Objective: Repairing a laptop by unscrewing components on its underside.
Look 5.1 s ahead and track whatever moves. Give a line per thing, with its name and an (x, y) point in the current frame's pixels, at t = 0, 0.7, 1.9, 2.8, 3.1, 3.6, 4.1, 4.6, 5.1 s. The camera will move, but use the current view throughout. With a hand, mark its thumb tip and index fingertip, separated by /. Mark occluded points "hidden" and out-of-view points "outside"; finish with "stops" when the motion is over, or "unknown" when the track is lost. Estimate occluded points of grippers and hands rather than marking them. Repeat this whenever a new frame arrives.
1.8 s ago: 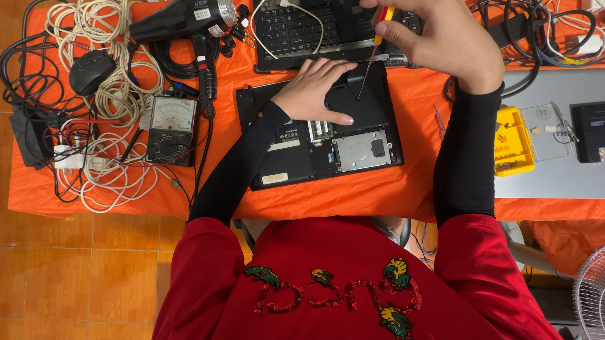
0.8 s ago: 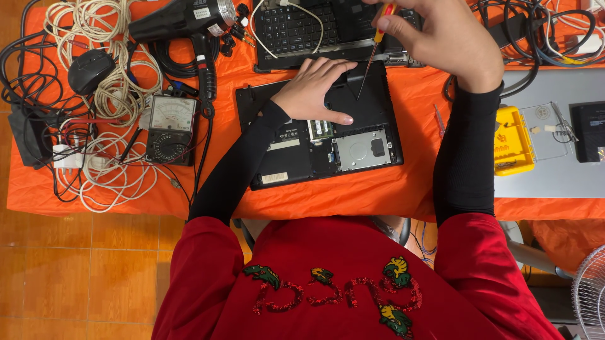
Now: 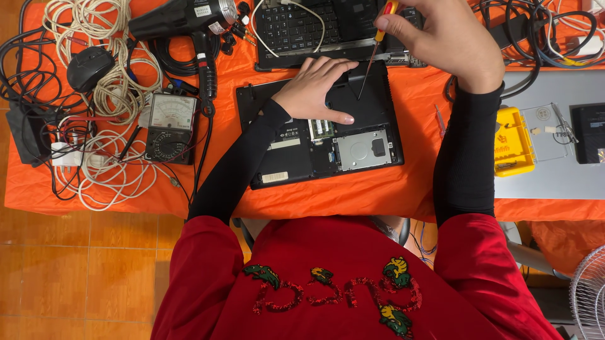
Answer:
right hand: (379, 21)/(386, 11) (384, 27)/(376, 8) (379, 27)/(385, 12) (382, 26)/(381, 17) (372, 29)/(368, 9) (374, 33)/(372, 16) (374, 35)/(369, 11) (378, 27)/(371, 6) (378, 30)/(373, 6)

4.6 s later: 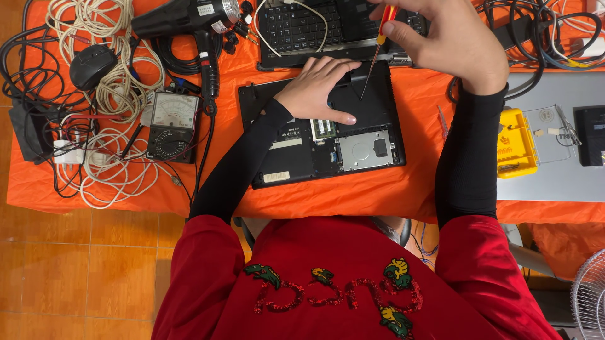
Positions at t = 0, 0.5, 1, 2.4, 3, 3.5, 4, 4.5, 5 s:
right hand: (383, 27)/(376, 5) (383, 29)/(379, 6) (380, 31)/(384, 10) (372, 41)/(371, 13) (382, 30)/(372, 7) (380, 31)/(367, 13) (372, 39)/(366, 2) stops

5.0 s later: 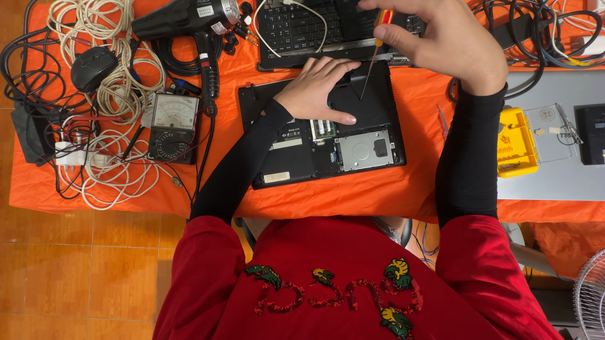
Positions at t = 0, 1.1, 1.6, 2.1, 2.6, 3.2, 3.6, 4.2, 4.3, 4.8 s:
right hand: (375, 34)/(365, 2) (377, 35)/(373, 12) (378, 31)/(374, 11) (381, 29)/(374, 7) (381, 27)/(370, 5) (376, 35)/(373, 16) (384, 33)/(377, 10) (377, 37)/(371, 15) (386, 32)/(377, 13) (387, 30)/(375, 6)

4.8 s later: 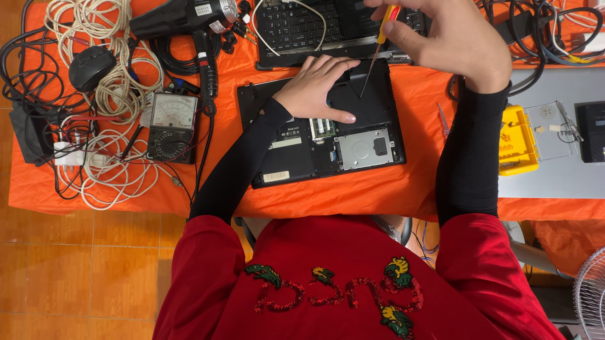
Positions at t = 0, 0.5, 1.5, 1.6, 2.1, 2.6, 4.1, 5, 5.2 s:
right hand: (385, 25)/(373, 1) (392, 24)/(379, 3) (384, 26)/(386, 20) (384, 27)/(380, 6) (387, 26)/(379, 5) (387, 23)/(384, 18) (376, 26)/outside (389, 25)/(382, 17) (385, 24)/(378, 5)

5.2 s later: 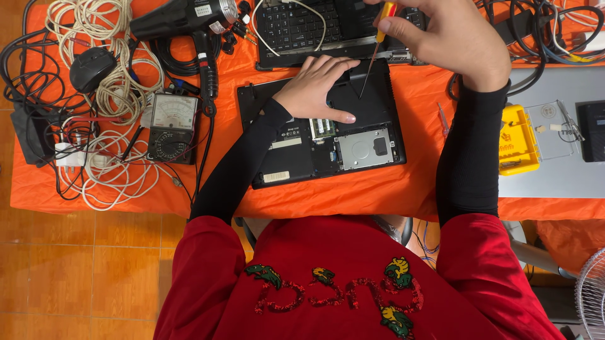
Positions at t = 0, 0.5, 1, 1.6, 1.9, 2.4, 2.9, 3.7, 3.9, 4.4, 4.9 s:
right hand: (385, 25)/(378, 6) (390, 29)/(388, 15) (380, 28)/(373, 7) (388, 26)/(388, 15) (378, 32)/(371, 10) (380, 33)/(372, 5) (383, 29)/(382, 14) (382, 27)/(372, 5) (389, 25)/(382, 19) stops

